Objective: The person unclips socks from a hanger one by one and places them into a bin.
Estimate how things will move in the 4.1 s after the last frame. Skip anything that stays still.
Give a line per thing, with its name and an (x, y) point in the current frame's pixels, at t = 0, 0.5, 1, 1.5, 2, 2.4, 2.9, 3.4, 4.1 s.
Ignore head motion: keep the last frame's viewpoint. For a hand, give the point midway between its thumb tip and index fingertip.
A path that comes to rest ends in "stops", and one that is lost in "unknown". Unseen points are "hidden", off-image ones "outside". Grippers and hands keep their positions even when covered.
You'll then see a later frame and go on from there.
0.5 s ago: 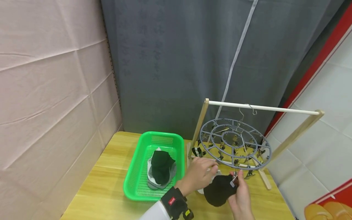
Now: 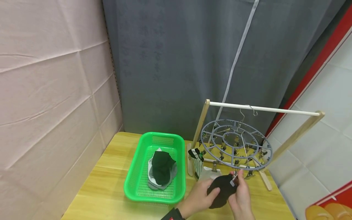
black sock: (221, 190) (221, 196) (215, 196) (195, 171) (170, 166) (168, 170) (167, 172) stops
left hand: (222, 191) (219, 194) (214, 196) (196, 169) (175, 154) (169, 158) (165, 162) (212, 160) (224, 164)

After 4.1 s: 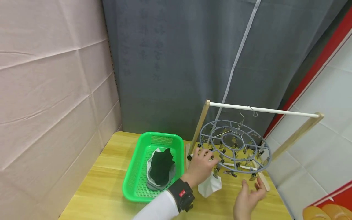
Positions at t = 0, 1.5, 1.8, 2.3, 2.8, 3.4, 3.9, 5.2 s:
white sock: (210, 185) (210, 185) (210, 185) (222, 189) (220, 195) (221, 197) (220, 198) (174, 160)
left hand: (218, 163) (220, 163) (220, 163) (221, 164) (225, 171) (221, 192) (219, 193) (176, 153)
right hand: (249, 178) (252, 176) (246, 177) (235, 177) (240, 179) (240, 177) (240, 177) (247, 179)

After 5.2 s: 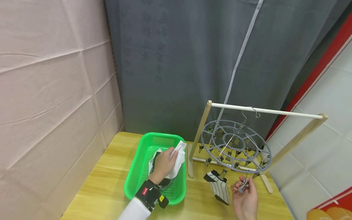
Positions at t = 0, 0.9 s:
white sock: (176, 160) (165, 169)

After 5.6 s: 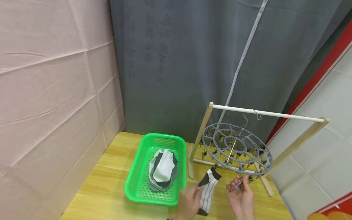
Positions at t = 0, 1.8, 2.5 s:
black and white striped sock: (207, 190) (161, 167) (161, 167)
left hand: (203, 190) (218, 160) (225, 166)
right hand: (247, 180) (253, 183) (246, 174)

